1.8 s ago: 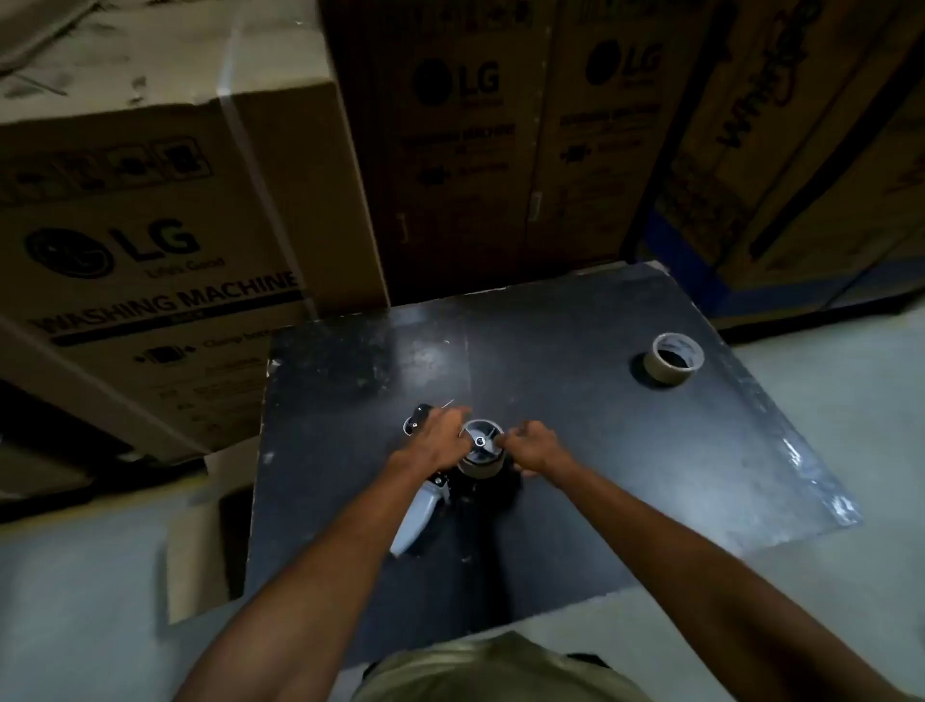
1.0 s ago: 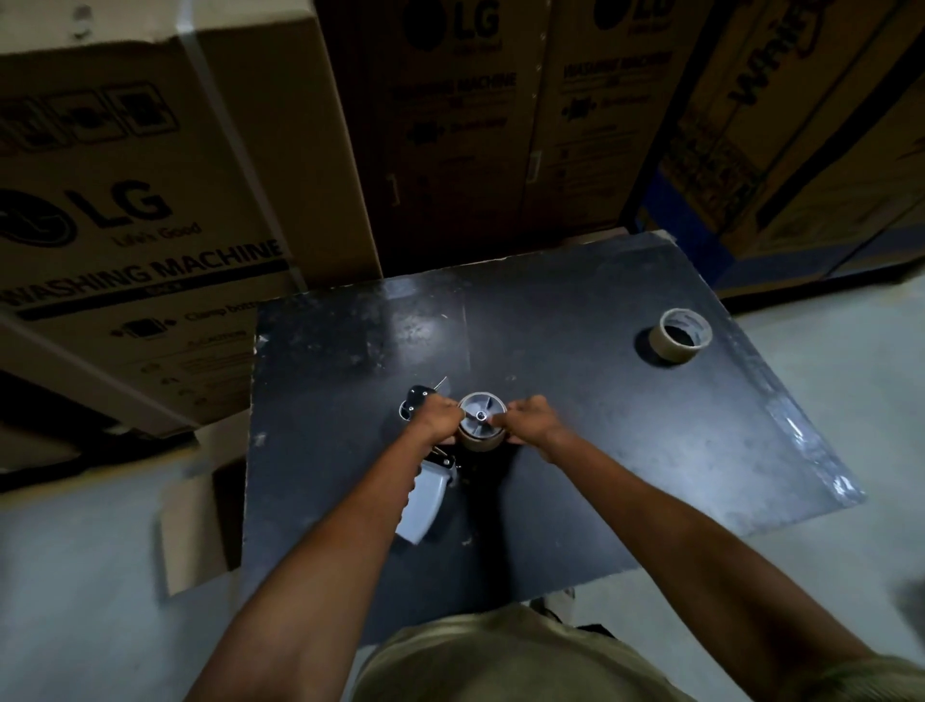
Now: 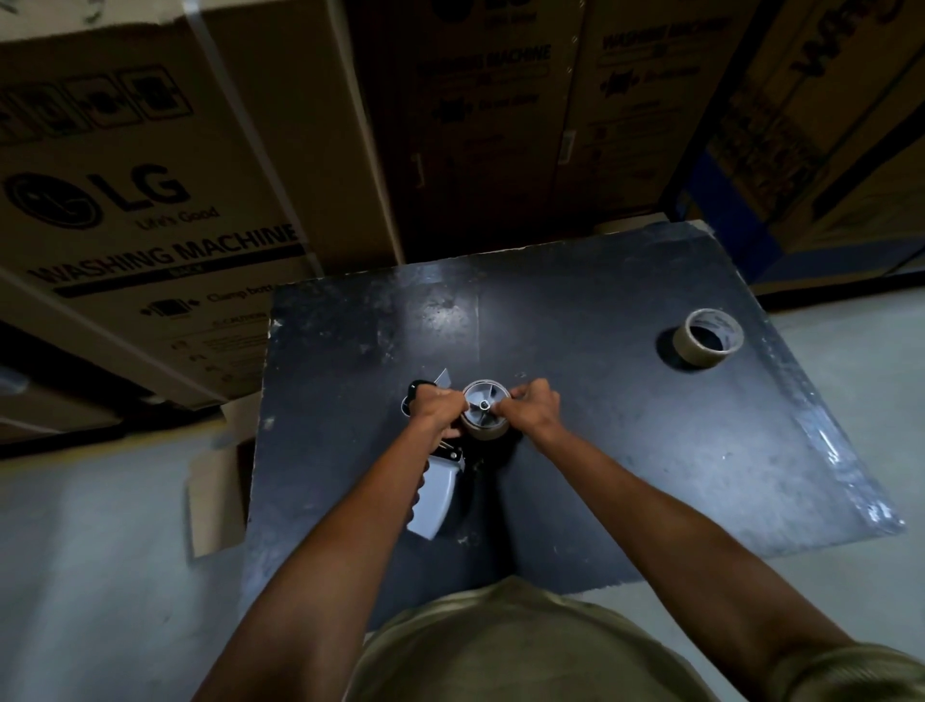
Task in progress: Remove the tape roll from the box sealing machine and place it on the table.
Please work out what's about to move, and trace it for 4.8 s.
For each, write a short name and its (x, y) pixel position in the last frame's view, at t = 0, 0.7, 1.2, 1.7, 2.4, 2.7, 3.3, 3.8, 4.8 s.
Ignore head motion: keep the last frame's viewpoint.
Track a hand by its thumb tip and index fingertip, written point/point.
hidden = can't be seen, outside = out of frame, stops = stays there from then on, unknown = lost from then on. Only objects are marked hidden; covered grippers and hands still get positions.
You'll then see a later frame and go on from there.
tape roll with red inner core: (486, 410) (486, 408) (482, 407) (482, 406) (485, 404) (486, 402) (481, 401) (480, 399) (509, 384)
left hand: (466, 409)/(469, 403) (459, 397)/(461, 409) (456, 409)/(460, 418) (463, 410)/(464, 419) (471, 404)/(472, 408) (467, 406)/(465, 414) (459, 437)/(458, 384) (461, 433)/(459, 382) (469, 417)/(476, 391)
right hand: (493, 407)/(507, 403) (501, 414)/(506, 428) (491, 408)/(508, 410) (488, 402)/(514, 397) (490, 401)/(506, 404) (488, 398)/(508, 402) (466, 428)/(488, 392) (465, 422)/(480, 384) (495, 414)/(518, 374)

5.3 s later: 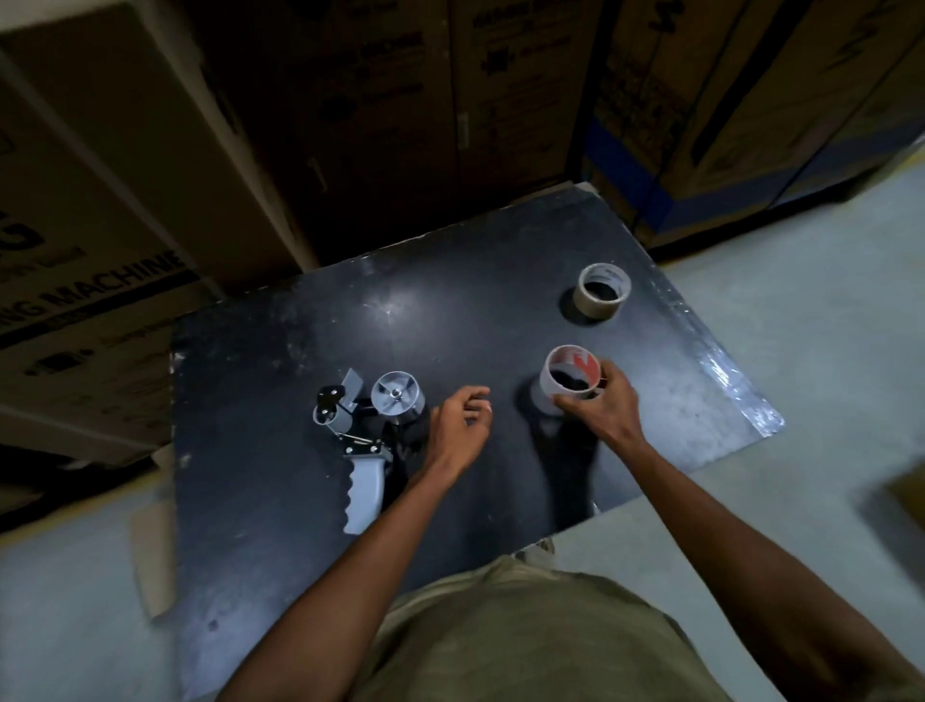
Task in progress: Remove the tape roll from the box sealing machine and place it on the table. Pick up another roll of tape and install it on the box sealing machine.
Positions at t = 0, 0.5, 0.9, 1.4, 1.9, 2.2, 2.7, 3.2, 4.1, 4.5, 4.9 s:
gray handheld tape dispenser: (364, 437) (364, 437) (364, 437) (364, 437) (372, 435) (366, 440) (369, 434) (382, 413) (392, 367) stops
tape roll with red inner core: (569, 376) (655, 380) stops
left hand: (484, 407)/(490, 395) (553, 392)/(557, 384) (551, 393)/(553, 384) (472, 390)/(474, 379) (363, 443)/(368, 422) (332, 465)/(337, 441) (325, 455)/(327, 437) (337, 445)/(335, 431) (322, 384)/(347, 391) (338, 385)/(353, 400) (336, 380)/(354, 402)
right hand: (555, 403)/(582, 370) (639, 407)/(671, 372) (636, 404)/(682, 360) (542, 416)/(564, 369) (374, 513)/(394, 483) (347, 488)/(371, 496) (344, 484)/(342, 486) (373, 452)/(381, 457) (398, 432)/(401, 438) stops

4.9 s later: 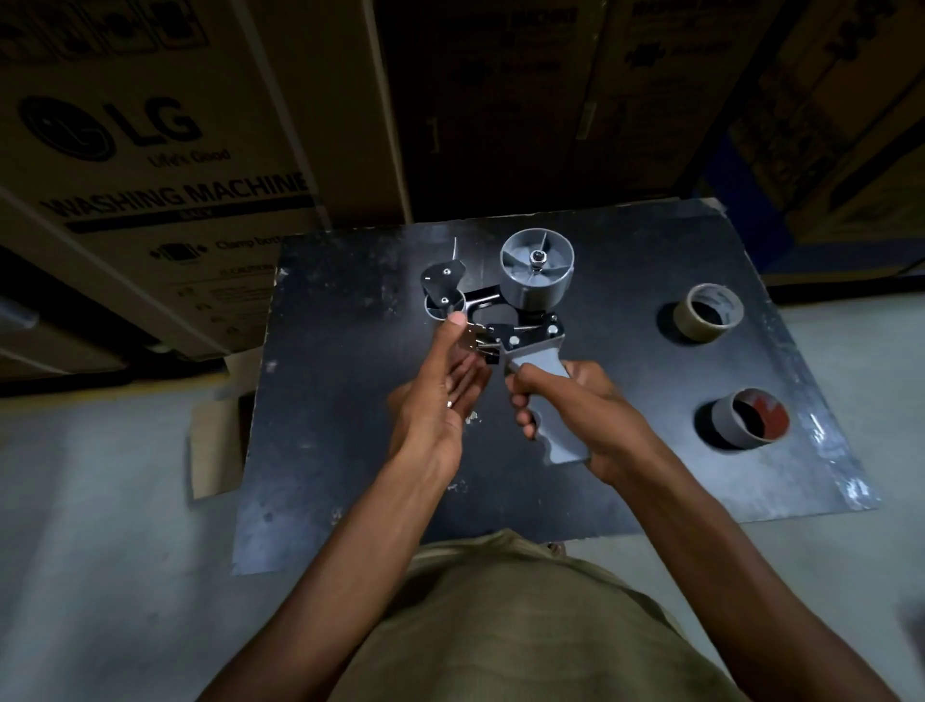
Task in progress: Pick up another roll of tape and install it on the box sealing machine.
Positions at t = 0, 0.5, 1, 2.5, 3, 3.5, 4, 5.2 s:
gray handheld tape dispenser: (513, 329) (522, 314) (530, 318) (649, 409) stops
brown tape roll: (708, 313) (708, 313) (708, 313) (708, 313) (710, 310) (606, 340) (587, 354) (568, 355)
left hand: (466, 322)/(471, 349) (472, 329)/(479, 345) (463, 342)/(482, 362) (474, 409)/(481, 405) (531, 390)/(542, 389) (639, 364)/(593, 303) (606, 329)/(595, 324) (558, 303)/(613, 353)
right hand: (510, 383)/(508, 389) (509, 370)/(513, 379) (512, 362)/(517, 375) (556, 388)/(561, 422) (701, 346)/(708, 324) (632, 317)/(627, 333) (620, 337)/(591, 325) (592, 377)/(569, 347)

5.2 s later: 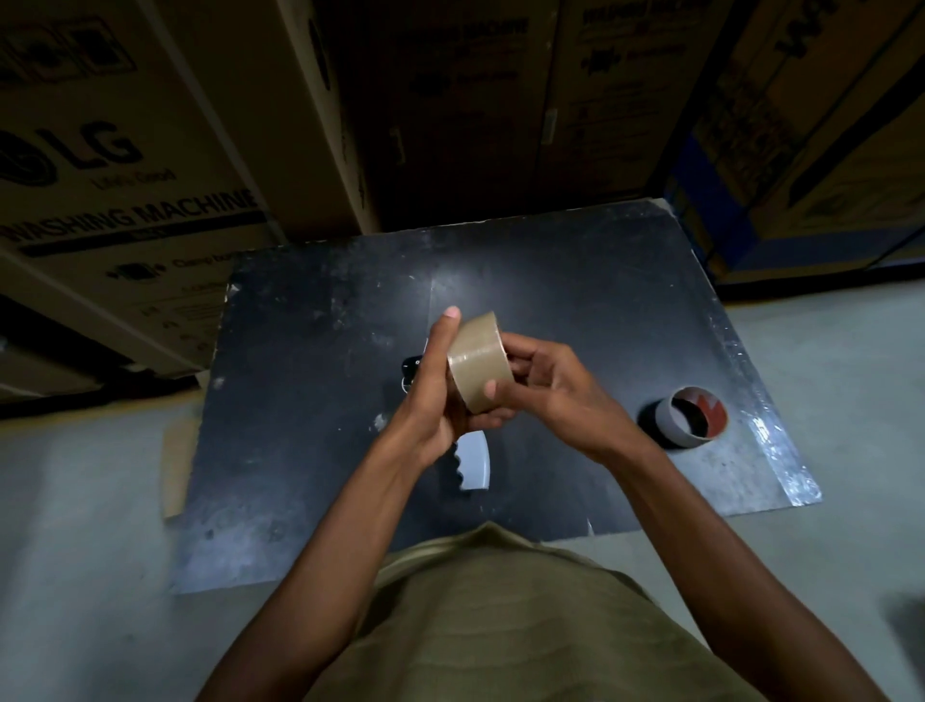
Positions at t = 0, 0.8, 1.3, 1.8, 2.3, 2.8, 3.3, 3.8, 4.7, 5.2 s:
brown tape roll: (478, 362) (490, 351) (487, 345) (485, 349) (471, 368) (480, 385) (480, 389) (469, 379) (464, 402) (454, 380)
left hand: (455, 312)/(516, 359) (478, 326)/(513, 351) (504, 390)/(481, 314) (504, 390)/(475, 315) (506, 412)/(467, 331) (502, 430)/(462, 330) (497, 427)/(477, 349) (494, 431)/(452, 340) (454, 399)/(460, 378) (443, 376)/(446, 374)
right hand: (490, 384)/(470, 354) (501, 374)/(478, 335) (504, 324)/(483, 338) (501, 336)/(480, 347) (489, 373)/(464, 371) (487, 349)/(465, 367) (484, 345)/(468, 376) (494, 377)/(462, 364) (461, 414)/(467, 420) (471, 409)/(465, 403)

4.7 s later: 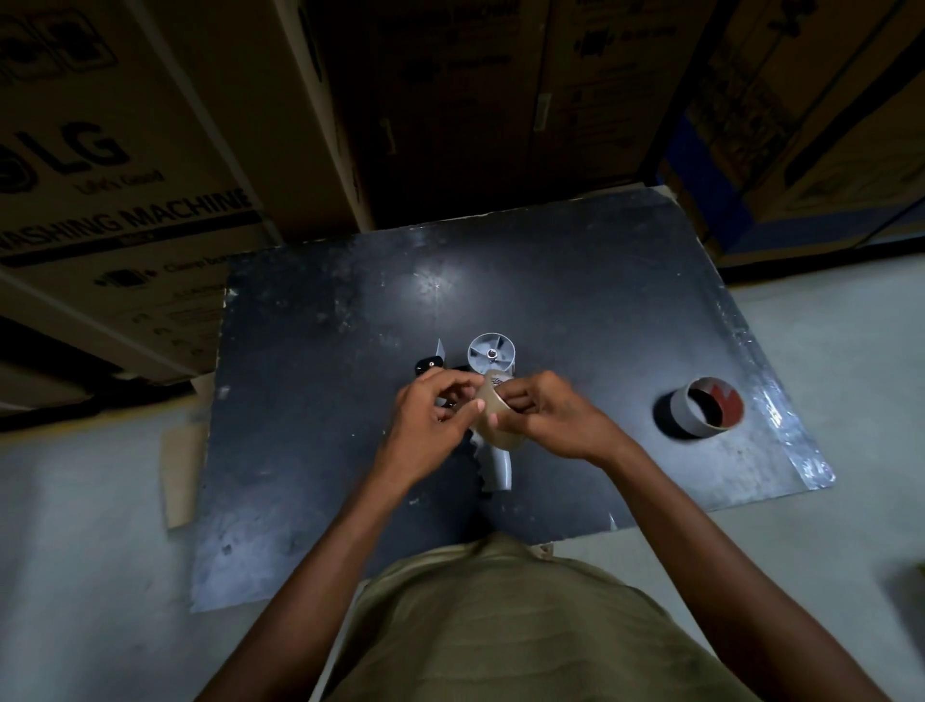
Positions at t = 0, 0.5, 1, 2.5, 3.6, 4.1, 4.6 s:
brown tape roll: (500, 411) (491, 390) (490, 383) (489, 344) stops
left hand: (478, 403)/(483, 382) (465, 380)/(469, 378) (454, 385)/(456, 384) (487, 378)/(464, 317) (495, 371)/(469, 334) (489, 370)/(469, 335) (494, 375)/(475, 340)
right hand: (488, 419)/(492, 424) (496, 412)/(490, 407) (498, 411)/(491, 349) (499, 377)/(494, 314) (493, 374)/(493, 337) (498, 380)/(493, 326) (499, 383)/(494, 327)

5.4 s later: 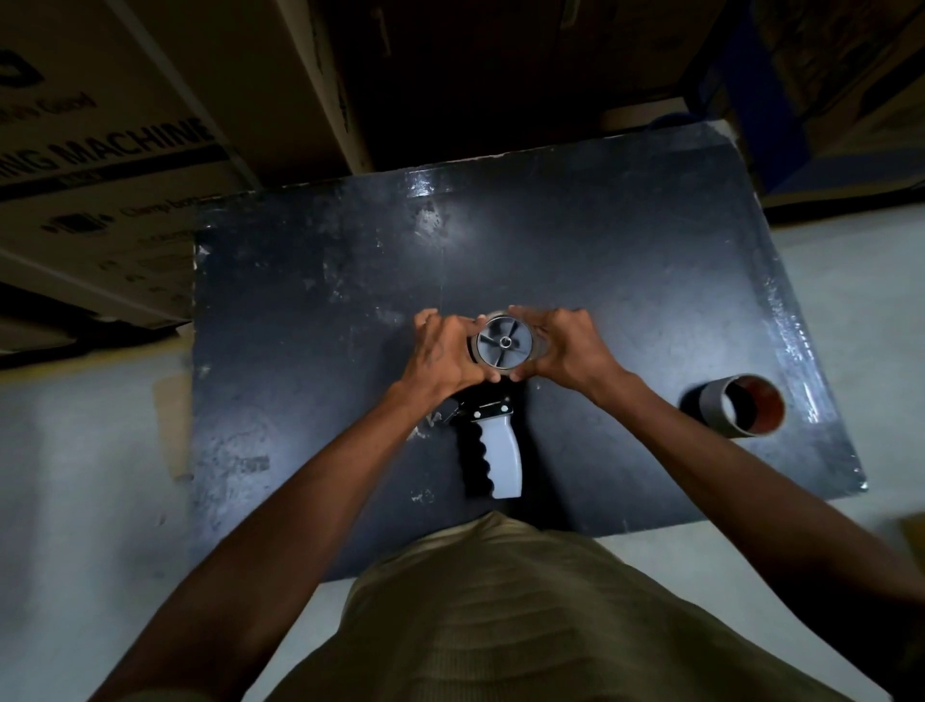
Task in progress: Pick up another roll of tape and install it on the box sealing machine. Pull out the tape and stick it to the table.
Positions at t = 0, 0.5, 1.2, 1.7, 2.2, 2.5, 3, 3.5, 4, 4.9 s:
gray handheld tape dispenser: (484, 401) (484, 401) (484, 401) (484, 401) (484, 401) (484, 401) (476, 402) (470, 402) (464, 399) (457, 395)
brown tape roll: (504, 342) (504, 342) (506, 345) (506, 347) (505, 346) (504, 347) (491, 350) (485, 353) (481, 350) (478, 346)
left hand: (506, 376)/(482, 319) (505, 376)/(480, 318) (485, 378)/(475, 347) (479, 373)/(476, 362) (471, 369)/(473, 365) (469, 370)/(467, 363) (465, 384)/(460, 379) (450, 395)/(450, 389) (427, 416)/(433, 414) (395, 423)/(398, 420)
right hand: (513, 383)/(512, 312) (512, 384)/(513, 313) (509, 384)/(511, 327) (514, 388)/(519, 332) (509, 386)/(518, 335) (474, 402)/(524, 363) (466, 438)/(489, 438) (464, 438)/(494, 434) (462, 432)/(492, 429) (459, 429)/(488, 428)

